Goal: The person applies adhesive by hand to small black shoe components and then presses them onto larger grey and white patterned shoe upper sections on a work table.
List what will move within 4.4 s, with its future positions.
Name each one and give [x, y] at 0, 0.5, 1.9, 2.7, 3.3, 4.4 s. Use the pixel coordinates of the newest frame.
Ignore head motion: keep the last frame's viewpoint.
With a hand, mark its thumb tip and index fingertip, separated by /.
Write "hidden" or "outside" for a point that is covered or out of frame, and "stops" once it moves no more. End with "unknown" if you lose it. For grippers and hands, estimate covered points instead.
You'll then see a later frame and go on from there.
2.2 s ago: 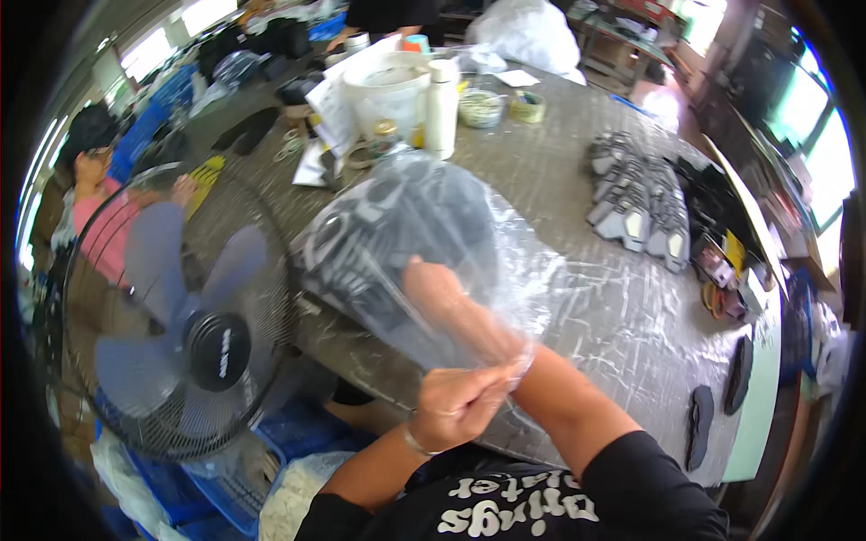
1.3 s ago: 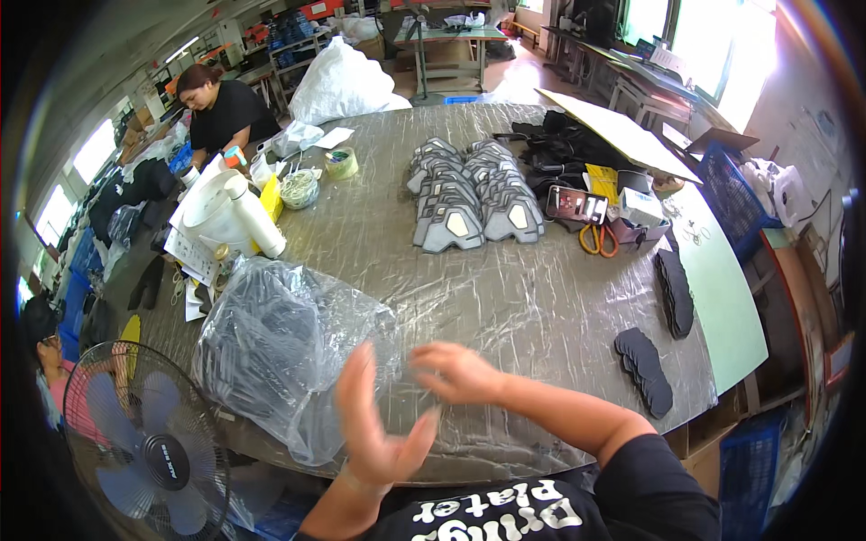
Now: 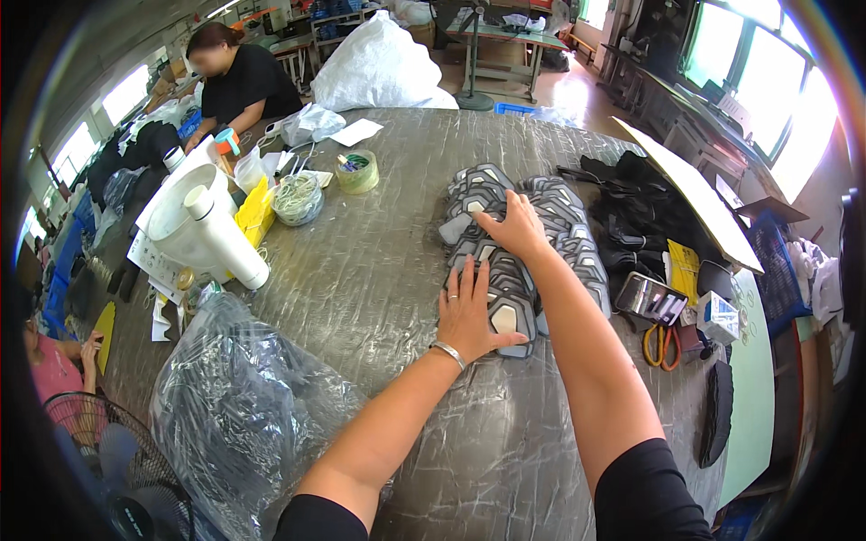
overlapping stack of grey shoe uppers: [498, 281] [501, 294] [488, 343] [479, 353] [507, 385] [502, 394]
grey and white shoe upper piece: [507, 325] [509, 341] [505, 426] [492, 441] [472, 479] [506, 463]
left hand: [522, 341]/[478, 263] [519, 347]/[488, 276] [519, 413]/[466, 332] [456, 323]/[433, 290] [462, 407]/[441, 372] [486, 467]/[462, 423]
right hand: [478, 211]/[508, 189] [468, 241]/[475, 230] [467, 341]/[481, 292] [479, 377]/[491, 329] [469, 490]/[476, 443] [503, 487]/[540, 433]

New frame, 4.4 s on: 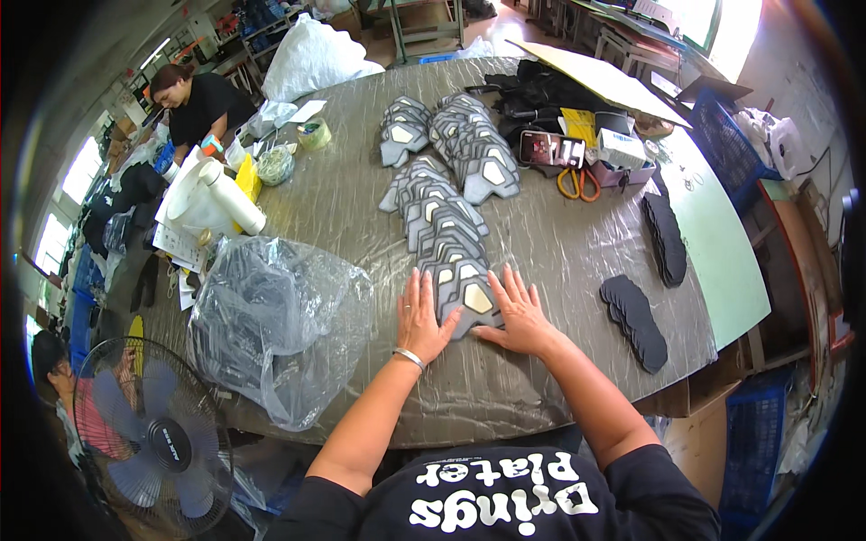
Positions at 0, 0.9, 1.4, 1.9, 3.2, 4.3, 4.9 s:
overlapping stack of grey shoe uppers: [442, 233] [438, 231] [446, 253] stops
grey and white shoe upper piece: [474, 304] [463, 338] [485, 363] [496, 394] [504, 385] [498, 381] [498, 381]
small black patch: hidden hidden hidden hidden hidden [599, 340] [500, 395]
left hand: [456, 309]/[425, 272] [487, 357]/[432, 313] [490, 403]/[440, 340] [496, 411]/[480, 348] [498, 347]/[502, 327] [584, 345]/[584, 334] [479, 395]/[478, 378]
right hand: [477, 327]/[493, 272] [444, 301]/[445, 261] [467, 368]/[464, 327] [501, 431]/[495, 390] [609, 339]/[616, 332] [578, 364]/[584, 351] [519, 398]/[522, 406]

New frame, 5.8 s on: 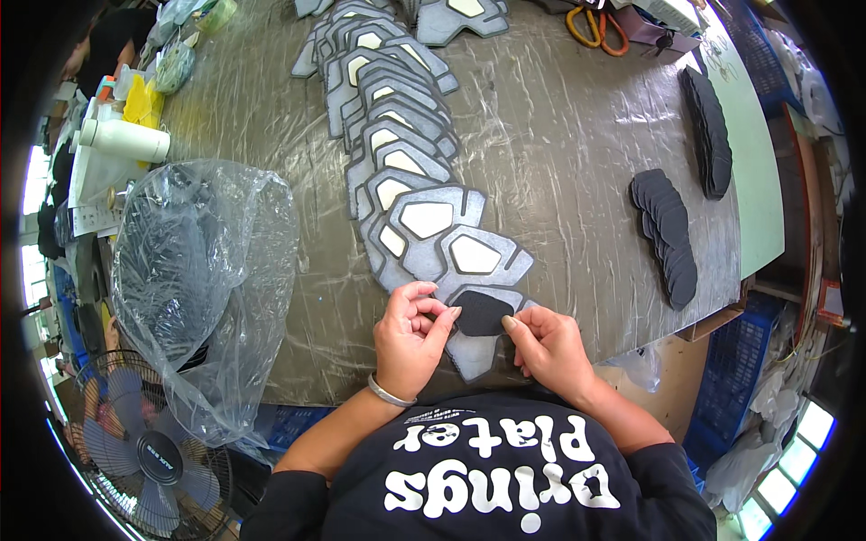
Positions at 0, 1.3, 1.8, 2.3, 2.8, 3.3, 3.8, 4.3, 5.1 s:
grey and white shoe upper piece: [476, 330] [476, 330] [476, 330] [473, 342] [522, 227] [550, 151] stops
grey and white shoe upper piece: [478, 262] [478, 262] [478, 262] [478, 262] [471, 264] [472, 275] [482, 318] [493, 324] [485, 326]
small black patch: [479, 314] hidden [480, 300] [467, 316] [511, 204] [540, 136] stops
left hand: [452, 311]/[430, 288] [467, 347]/[473, 302] [479, 359]/[473, 298] [470, 349]/[436, 290] [467, 303]/[450, 271] [439, 281]/[411, 235] [467, 322]/[472, 287] [494, 330]/[502, 297] [473, 325]/[476, 295]
right hand: [506, 323]/[509, 335] [485, 344]/[484, 301] [496, 352]/[495, 306] [501, 326]/[513, 293] [535, 219]/[542, 185] [508, 280]/[513, 239] [649, 226]/[656, 216] [653, 231]/[653, 226] [738, 205]/[731, 200]

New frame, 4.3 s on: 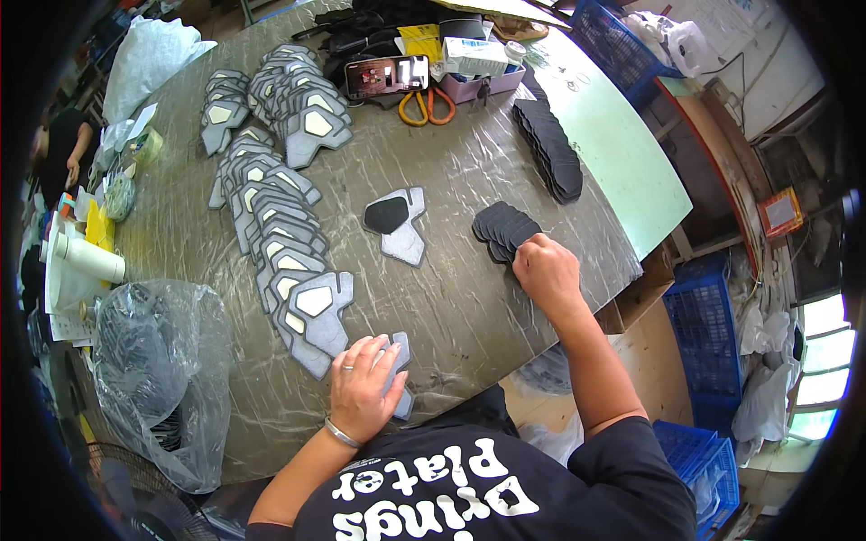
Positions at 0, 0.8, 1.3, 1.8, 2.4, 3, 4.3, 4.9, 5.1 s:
grey and white shoe upper piece: [388, 371] [375, 372] [377, 370] [355, 370] [355, 370] [355, 370] [355, 370] [355, 370] [372, 370]
small black patch: hidden [554, 222] [594, 206] [360, 353] [360, 370] [357, 364] [350, 354] [350, 354] [364, 359]
left hand: [398, 378]/[392, 348] [375, 376]/[367, 350] [384, 381]/[376, 356] [364, 368]/[370, 362] [364, 378]/[360, 380] [361, 372]/[356, 380] [394, 402]/[381, 367] [392, 395]/[384, 365] [388, 398]/[378, 367]
right hand: [520, 253]/[522, 249] [598, 192]/[593, 192] [607, 216]/[602, 217] [396, 388]/[388, 367] [401, 361]/[414, 368] [396, 357]/[410, 367] [389, 402]/[369, 343] [392, 355]/[378, 320] [396, 346]/[377, 312]

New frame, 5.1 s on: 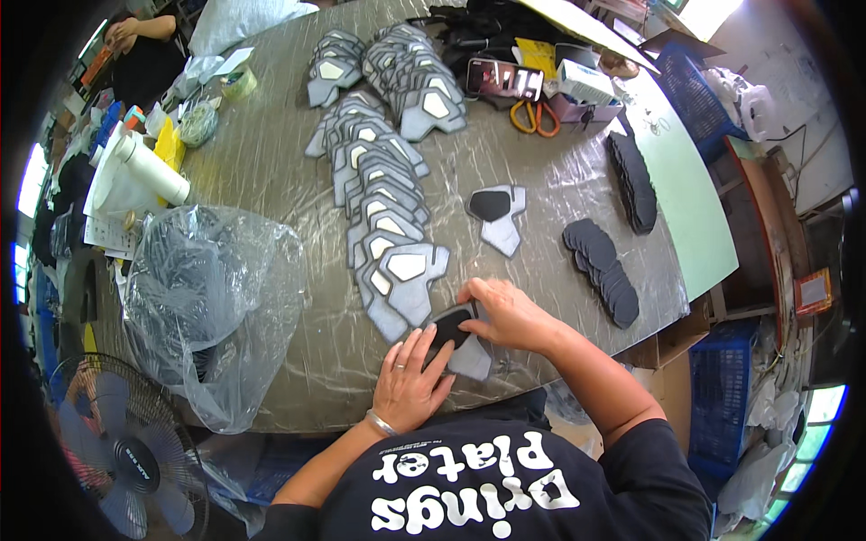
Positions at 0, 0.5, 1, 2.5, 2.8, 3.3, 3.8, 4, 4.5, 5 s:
grey and white shoe upper piece: [460, 339] [514, 224] stops
grey and white shoe upper piece: [411, 277] [413, 274] [431, 331] [439, 330] stops
small black patch: [451, 329] [509, 213] stops
small black patch: hidden hidden hidden [447, 320] [445, 348] [439, 330] [439, 330] [438, 330] [440, 321] [440, 321]
left hand: [447, 377]/[449, 344] [411, 282]/[387, 241] [412, 327]/[400, 302] [431, 342]/[433, 339] [422, 358]/[421, 353] [417, 330]/[401, 313] [416, 332]/[398, 313] [419, 334]/[403, 314] [441, 368]/[431, 328] [443, 372]/[431, 324]
right hand: [470, 328]/[459, 292] [578, 215]/[579, 194] [588, 267]/[596, 254] [455, 369]/[453, 345] [470, 345]/[479, 344] [460, 330]/[468, 346] [457, 330]/[467, 343] [456, 330]/[469, 342] [433, 378]/[431, 326] [454, 346]/[467, 293]

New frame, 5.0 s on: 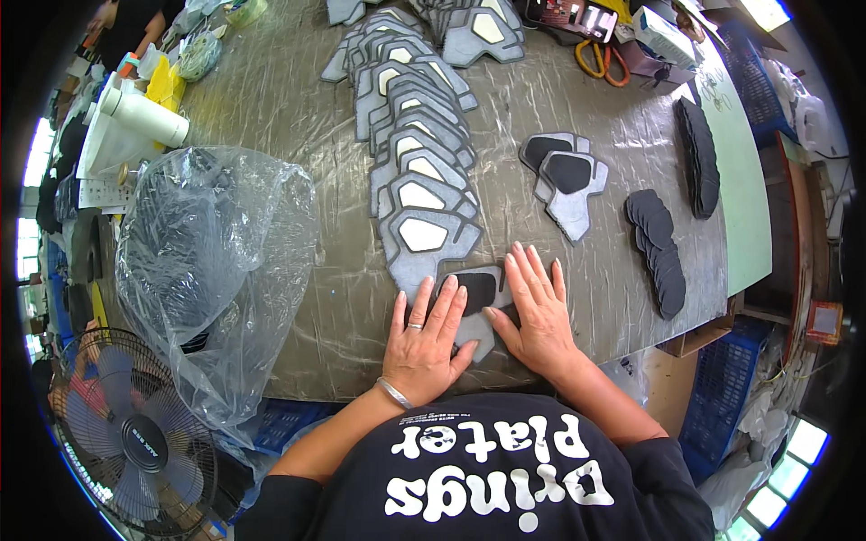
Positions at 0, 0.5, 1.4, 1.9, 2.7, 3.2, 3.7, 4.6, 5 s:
grey and white shoe upper piece: [475, 306] [481, 323] [502, 307] [574, 205] [584, 210] stops
grey and white shoe upper piece: [424, 246] [424, 246] [424, 246] [424, 246] [428, 245] [410, 243] [425, 262] [456, 304] [453, 292]
small black patch: [472, 291] [476, 313] [495, 290] [566, 190] [580, 196] stops
left hand: [470, 344]/[462, 290] [466, 328]/[448, 281] [478, 303]/[475, 299] [565, 210]/[535, 182] [447, 281]/[443, 267] [416, 254]/[390, 202] [429, 265]/[398, 223] [481, 304]/[458, 252] [642, 300]/[653, 267]
right hand: [485, 315]/[506, 257] [500, 315]/[504, 280] [504, 306]/[495, 292] [631, 215]/[644, 200] [681, 228]/[675, 227] [685, 204]/[679, 201] [690, 210]/[678, 220] [692, 208]/[680, 212] [690, 236]/[676, 238]

